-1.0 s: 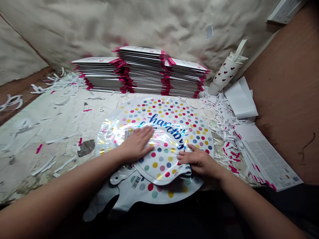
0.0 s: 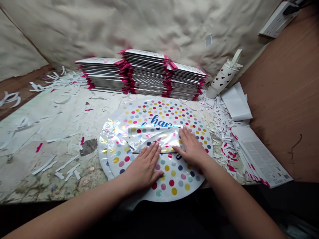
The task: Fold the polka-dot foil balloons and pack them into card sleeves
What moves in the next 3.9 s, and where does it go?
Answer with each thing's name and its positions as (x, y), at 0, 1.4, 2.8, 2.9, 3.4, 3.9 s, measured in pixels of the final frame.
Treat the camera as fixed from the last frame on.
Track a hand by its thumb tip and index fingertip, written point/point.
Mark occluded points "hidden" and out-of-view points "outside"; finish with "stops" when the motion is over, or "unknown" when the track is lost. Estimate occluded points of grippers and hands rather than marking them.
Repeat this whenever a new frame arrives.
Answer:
polka-dot foil balloon: (157, 140) (174, 143) (152, 128) (140, 121) (185, 152) (190, 134)
white and pink card sleeve: (261, 156) (261, 156) (270, 148) (186, 151) (182, 177) hidden
left hand: (164, 173)/(162, 149) (168, 146)/(163, 151) (146, 133)/(149, 124) (131, 130)/(135, 119) (168, 166)/(178, 156) unknown
right hand: (173, 149)/(177, 131) (184, 137)/(181, 132) (266, 171)/(262, 153) (186, 179)/(178, 162) (189, 155)/(185, 149) (194, 138)/(193, 136)

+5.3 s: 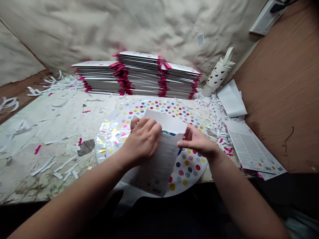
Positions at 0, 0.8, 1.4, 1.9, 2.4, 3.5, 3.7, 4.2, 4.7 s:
white and pink card sleeve: (159, 156) (179, 180) (181, 200) (181, 213) (159, 174) (156, 153) (157, 146) (157, 146) (153, 159)
left hand: (159, 137)/(161, 136) (159, 154)/(158, 159) (173, 181)/(169, 189) (174, 192)/(169, 208) (155, 190)/(157, 188) (153, 183)/(158, 175) (155, 169)/(152, 170) (145, 170)/(143, 169) (144, 168)/(148, 174)
right hand: (177, 139)/(173, 124) (194, 127)/(188, 135) (176, 174)/(168, 171) (174, 188)/(170, 190) (174, 203)/(171, 171) (169, 178)/(164, 172) (166, 164)/(166, 165) (162, 165)/(153, 157) (167, 181)/(156, 173)

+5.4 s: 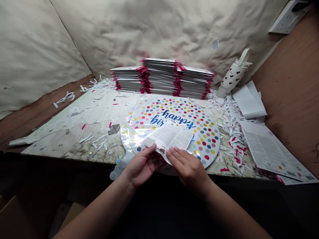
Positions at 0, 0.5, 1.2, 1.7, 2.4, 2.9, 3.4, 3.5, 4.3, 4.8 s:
polka-dot foil balloon: (173, 121) (173, 121) (173, 121) (173, 121) (165, 111) (163, 115) (165, 117) (165, 118) (169, 110) (164, 109)
white and pink card sleeve: (169, 140) (167, 137) (158, 103) (121, 63) (125, 66) stops
left hand: (156, 147)/(159, 149) (157, 145)/(159, 151) (144, 120)/(149, 105) (121, 69)/(125, 65) (155, 159)/(164, 161) (162, 146)/(159, 147) (133, 140)/(147, 136) (132, 143)/(146, 141) unknown
right hand: (173, 165)/(167, 153) (166, 151)/(160, 148) (176, 99)/(174, 95) (193, 128)/(191, 121) (184, 159)/(172, 148) (168, 150)/(168, 149) (186, 161)/(172, 144) (208, 150)/(200, 136) (207, 118)/(208, 125) (169, 123)/(172, 113)

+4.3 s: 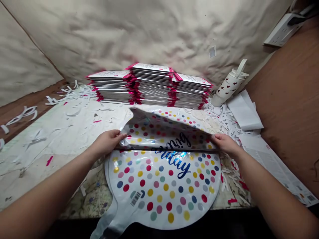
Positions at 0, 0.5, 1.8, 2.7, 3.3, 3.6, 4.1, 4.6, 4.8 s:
polka-dot foil balloon: (167, 131) (163, 138) (136, 136) (187, 94) (157, 167) (159, 165) (162, 170) (155, 161) (150, 161)
right hand: (209, 138)/(210, 145) (169, 149)/(171, 134) (135, 161)/(124, 145) (200, 111)/(196, 101) (179, 187)/(170, 184) (182, 186)/(172, 180) (186, 179)/(178, 174) (182, 150)/(186, 160) (176, 145)/(179, 154)

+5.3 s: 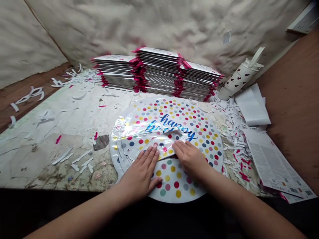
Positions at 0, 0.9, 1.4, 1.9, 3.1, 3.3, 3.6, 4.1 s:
polka-dot foil balloon: (152, 146) (175, 173) (172, 143) (166, 140) (179, 171) (179, 170) (184, 149) (179, 141)
left hand: (162, 178)/(160, 153) (159, 176)/(172, 172) (164, 145)/(159, 150) (153, 133)/(148, 123) (171, 172)/(177, 158) (169, 175)/(177, 158) (162, 168)/(175, 164) (161, 162)/(173, 162)
right hand: (179, 154)/(172, 146) (188, 178)/(176, 175) (182, 135)/(179, 133) (162, 145)/(165, 131) (191, 185)/(176, 182) (194, 187)/(180, 182) (194, 149)/(193, 155) (185, 130)/(184, 134)

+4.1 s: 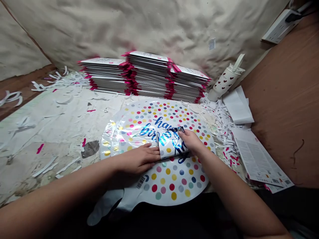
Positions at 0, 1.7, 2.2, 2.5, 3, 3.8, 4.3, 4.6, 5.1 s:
polka-dot foil balloon: (172, 143) (166, 133) (179, 136) (186, 137) (196, 130) (178, 140) (173, 141) (173, 142) (173, 132)
white and pink card sleeve: (258, 157) (259, 149) (180, 143) (180, 143) (163, 181) (169, 191) (166, 191) (168, 168) (174, 129)
left hand: (154, 165)/(167, 164) (163, 137)/(162, 130) unknown
right hand: (178, 131)/(176, 136) (262, 160)/(263, 150) (180, 178)/(178, 135) (187, 143)/(186, 141) (199, 133)/(197, 129) (187, 141)/(185, 139) (165, 139)/(165, 136) (180, 136)/(173, 121) (184, 145)/(186, 126)

